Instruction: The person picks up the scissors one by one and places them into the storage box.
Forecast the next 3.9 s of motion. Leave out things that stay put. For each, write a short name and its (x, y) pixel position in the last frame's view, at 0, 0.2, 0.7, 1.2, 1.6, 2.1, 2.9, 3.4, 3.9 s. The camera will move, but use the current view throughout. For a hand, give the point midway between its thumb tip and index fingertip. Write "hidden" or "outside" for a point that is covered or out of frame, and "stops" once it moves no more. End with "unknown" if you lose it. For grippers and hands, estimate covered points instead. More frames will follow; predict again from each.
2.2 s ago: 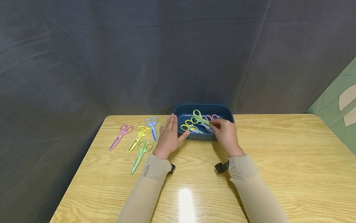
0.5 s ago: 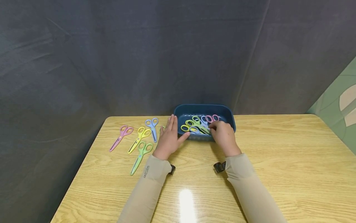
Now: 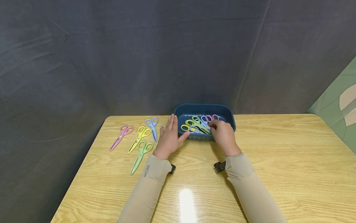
right hand: (214, 126) (214, 126) (221, 118) (224, 118) unknown

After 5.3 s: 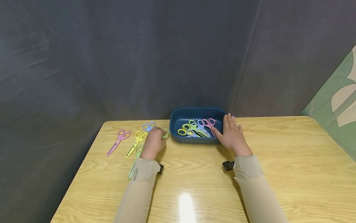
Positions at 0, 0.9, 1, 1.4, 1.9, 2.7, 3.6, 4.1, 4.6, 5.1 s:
light green scissors: (164, 135) (163, 128) (164, 126) (173, 122) (177, 116) (179, 115) (183, 119) (185, 123) stops
left hand: (168, 137) (168, 129) (169, 128) (177, 122) (182, 113) (185, 111) (187, 119) (186, 124) (189, 122) (191, 122)

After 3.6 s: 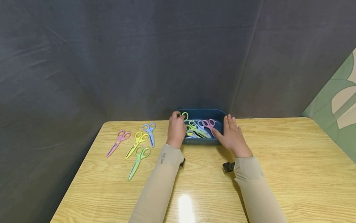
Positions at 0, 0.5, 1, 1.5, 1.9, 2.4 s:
light green scissors: (183, 120) (186, 124) (186, 124) (186, 124) (185, 124) (183, 127)
left hand: (188, 120) (186, 125) (189, 122) (191, 123) (194, 128) (188, 127)

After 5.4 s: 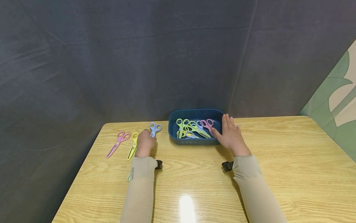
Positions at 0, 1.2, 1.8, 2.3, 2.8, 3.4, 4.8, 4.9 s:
light blue scissors: (154, 133) (155, 124) (155, 119) (159, 116) (164, 115) (173, 119) (185, 125) (185, 125)
left hand: (157, 138) (149, 122) (148, 118) (152, 115) (155, 114) (165, 117) (177, 122) (178, 122)

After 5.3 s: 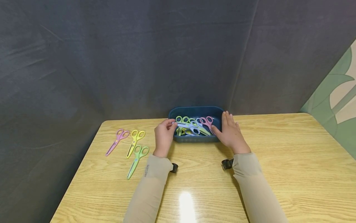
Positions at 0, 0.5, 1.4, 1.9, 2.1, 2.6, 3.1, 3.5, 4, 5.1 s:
left hand: (180, 121) (184, 125) (186, 129) (186, 129) (185, 129) (185, 128) (185, 128) (186, 127) (175, 127) (150, 146)

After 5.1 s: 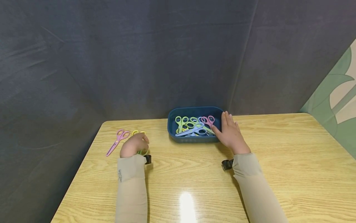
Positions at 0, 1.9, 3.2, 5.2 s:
light green scissors: (142, 153) (153, 146) (154, 148) (173, 132)
left hand: (150, 146) (161, 145) (159, 137) (168, 120)

